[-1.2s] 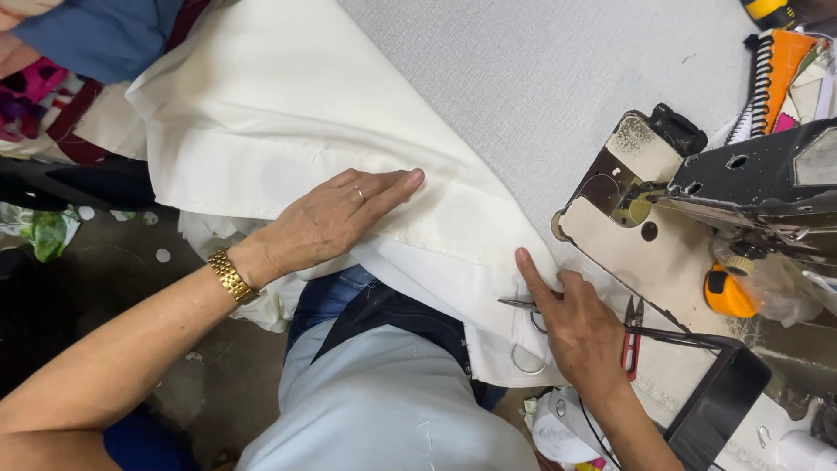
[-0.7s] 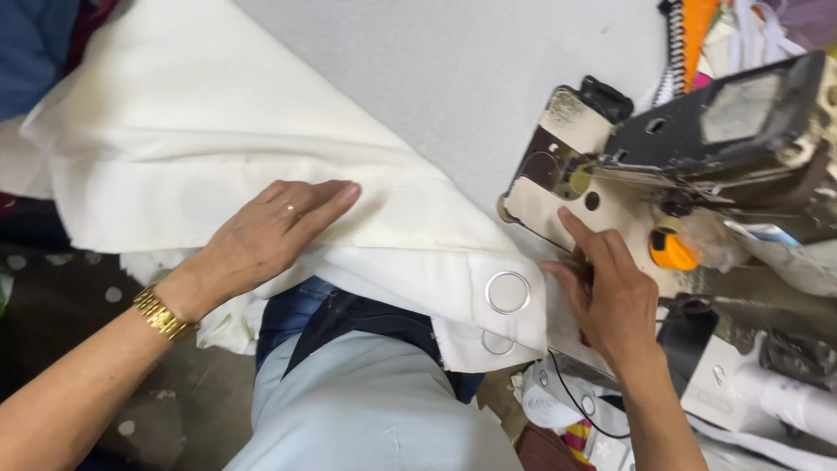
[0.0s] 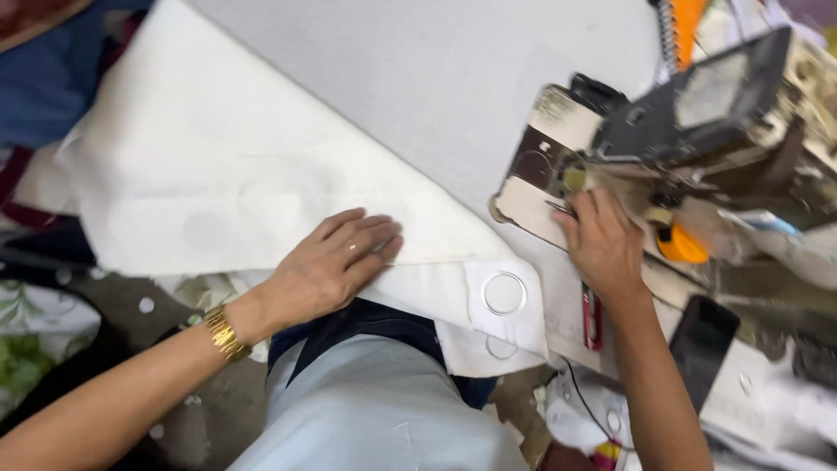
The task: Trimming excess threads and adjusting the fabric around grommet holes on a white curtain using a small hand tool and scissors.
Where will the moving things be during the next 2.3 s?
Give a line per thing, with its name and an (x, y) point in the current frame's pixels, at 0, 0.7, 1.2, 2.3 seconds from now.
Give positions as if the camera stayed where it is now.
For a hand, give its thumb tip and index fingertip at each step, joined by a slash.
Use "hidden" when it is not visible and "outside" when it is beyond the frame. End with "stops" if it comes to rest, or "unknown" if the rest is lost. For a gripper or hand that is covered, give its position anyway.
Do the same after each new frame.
white curtain with grommets: (275, 177) (258, 200) (247, 197) (207, 211)
black-handled metal scissors: (575, 217) (523, 279) (488, 309) (645, 262)
left hand: (389, 268)/(404, 249) (393, 265)/(428, 275) (410, 270)/(433, 275) (54, 224)/(86, 233)
right hand: (553, 216)/(574, 211) (497, 260)/(487, 248) (441, 301)/(440, 295) (584, 196)/(597, 189)

